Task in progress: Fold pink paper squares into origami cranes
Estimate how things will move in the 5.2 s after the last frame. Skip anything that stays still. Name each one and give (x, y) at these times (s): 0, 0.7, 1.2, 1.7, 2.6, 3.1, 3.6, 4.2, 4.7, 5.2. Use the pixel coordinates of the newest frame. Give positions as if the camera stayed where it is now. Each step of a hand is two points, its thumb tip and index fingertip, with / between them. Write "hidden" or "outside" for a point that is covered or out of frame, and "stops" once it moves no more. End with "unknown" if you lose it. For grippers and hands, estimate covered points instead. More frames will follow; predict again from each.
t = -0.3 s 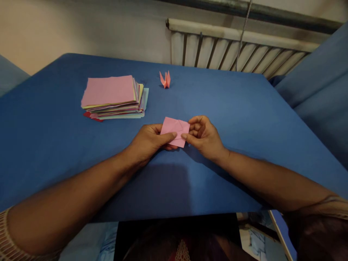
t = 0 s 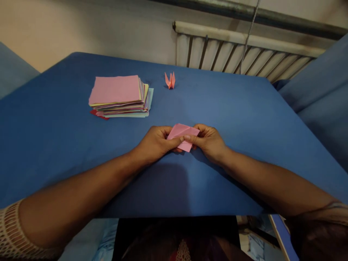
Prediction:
partly folded pink paper square: (183, 136) (187, 130) (190, 125) (189, 127) (182, 140) (185, 140) stops
left hand: (188, 140)/(186, 138) (186, 138)/(183, 140) (186, 142)/(186, 138) (180, 130)/(180, 136) (184, 140)/(183, 127) (182, 148)/(181, 149) (183, 153)/(180, 150) (181, 144)/(180, 148) (180, 143)/(182, 142) (177, 154)/(183, 147)
right hand: (183, 135)/(192, 137) (188, 132)/(196, 136) (192, 127)/(199, 132) (190, 129)/(195, 133) (183, 141)/(185, 132) (189, 150)/(186, 148) (189, 149)/(187, 149) (190, 144)/(190, 146) (191, 143)/(189, 145) (197, 152)/(186, 146)

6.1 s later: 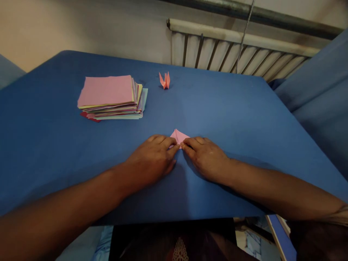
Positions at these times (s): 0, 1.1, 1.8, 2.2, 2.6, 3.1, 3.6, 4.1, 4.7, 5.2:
partly folded pink paper square: (179, 139) (178, 132) (180, 124) (175, 126) (176, 129) (178, 128) (173, 125) stops
left hand: (174, 160)/(179, 149) (171, 131)/(170, 123) (171, 129)/(171, 119) (170, 125)/(167, 119) (173, 132)/(170, 120) (180, 142)/(177, 129) (174, 131)/(170, 120) (174, 135)/(172, 119) (179, 139)/(174, 124) (171, 129)/(171, 123)
right hand: (190, 155)/(181, 147) (189, 136)/(185, 130) (180, 124)/(182, 126) (178, 130)/(179, 126) (184, 121)/(181, 131) (184, 120)/(182, 130) (181, 126)/(179, 131) (178, 128)/(181, 134) (177, 131)/(184, 137) (174, 136)/(185, 138)

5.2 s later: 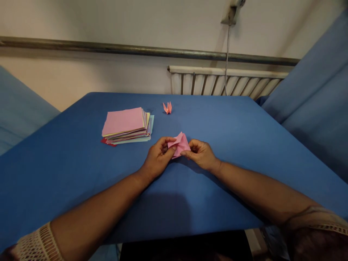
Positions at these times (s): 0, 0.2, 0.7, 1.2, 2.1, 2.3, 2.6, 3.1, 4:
partly folded pink paper square: (179, 145) (179, 146) (182, 147) (182, 149) (180, 151) (180, 151) (181, 150) (180, 148) (177, 163)
left hand: (177, 147)/(176, 142) (178, 148)/(174, 144) (176, 149)/(176, 147) (178, 148)/(178, 142) (175, 146)/(175, 144) (173, 148)/(176, 145) (174, 146)/(173, 146) (170, 145)/(168, 144) (177, 160)/(178, 157)
right hand: (180, 152)/(188, 154) (179, 153)/(183, 147) (186, 150)/(185, 145) (186, 151)/(182, 136) (188, 149)/(182, 144) (189, 148)/(182, 145) (190, 145)/(185, 142) (190, 146)/(184, 142) (185, 157)/(185, 164)

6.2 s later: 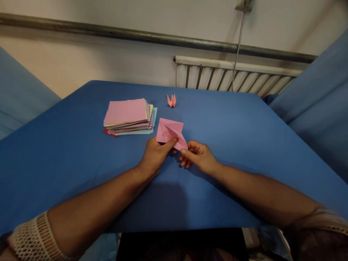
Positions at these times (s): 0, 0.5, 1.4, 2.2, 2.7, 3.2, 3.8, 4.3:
partly folded pink paper square: (171, 133) (170, 135) (181, 148) (182, 141) (177, 155) (178, 156) (177, 158) (177, 160)
left hand: (179, 139)/(175, 142) (177, 140)/(174, 141) (182, 142)/(181, 142) (180, 141)/(175, 142) (185, 147)/(177, 147) (185, 148)/(179, 148) (185, 146)/(178, 150) (185, 147)/(178, 151)
right hand: (179, 151)/(183, 153) (184, 147)/(181, 153) (185, 146)/(192, 151) (190, 138)/(189, 141) (186, 144)/(188, 146) (192, 138)/(193, 143) (189, 143)/(194, 146) (188, 144)/(192, 147)

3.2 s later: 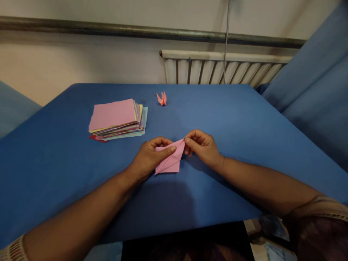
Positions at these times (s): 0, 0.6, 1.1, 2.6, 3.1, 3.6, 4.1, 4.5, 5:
partly folded pink paper square: (171, 158) (170, 161) (170, 162) (168, 166) (169, 164) (168, 167) (167, 168) stops
left hand: (178, 148)/(172, 149) (177, 147)/(171, 151) (178, 147)/(171, 152) (181, 152)/(175, 156) stops
right hand: (184, 138)/(186, 142) (181, 143)/(187, 146) (180, 144)/(185, 147) (177, 149)/(181, 151) (178, 149)/(181, 150) (178, 149)/(180, 151) stops

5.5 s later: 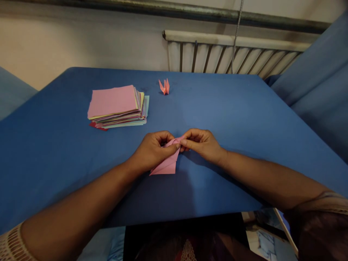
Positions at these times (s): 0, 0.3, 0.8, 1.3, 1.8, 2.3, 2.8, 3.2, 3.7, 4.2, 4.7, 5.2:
partly folded pink paper square: (168, 159) (168, 158) (169, 160) (171, 163) (170, 168) (171, 169) (171, 170) (173, 161) (172, 157) (176, 155) (176, 157) (177, 162)
left hand: (182, 145)/(175, 148) (177, 135)/(174, 147) (182, 140)/(176, 144) (184, 143)/(177, 145) (185, 146)/(178, 150) (186, 146)/(179, 150) (185, 146)/(180, 151) (181, 138)/(175, 143) (177, 133)/(172, 138) (179, 131)/(175, 139) (178, 134)/(172, 139) (170, 126)/(169, 135)
right hand: (179, 141)/(182, 143) (178, 141)/(183, 143) (177, 140)/(183, 143) (178, 141)/(183, 143) (179, 141)/(183, 146) (182, 141)/(184, 145) (180, 139)/(184, 145) (183, 134)/(181, 146) (171, 154)/(175, 160) (172, 158)/(172, 156) (172, 160)/(175, 159) (173, 167)/(176, 166)

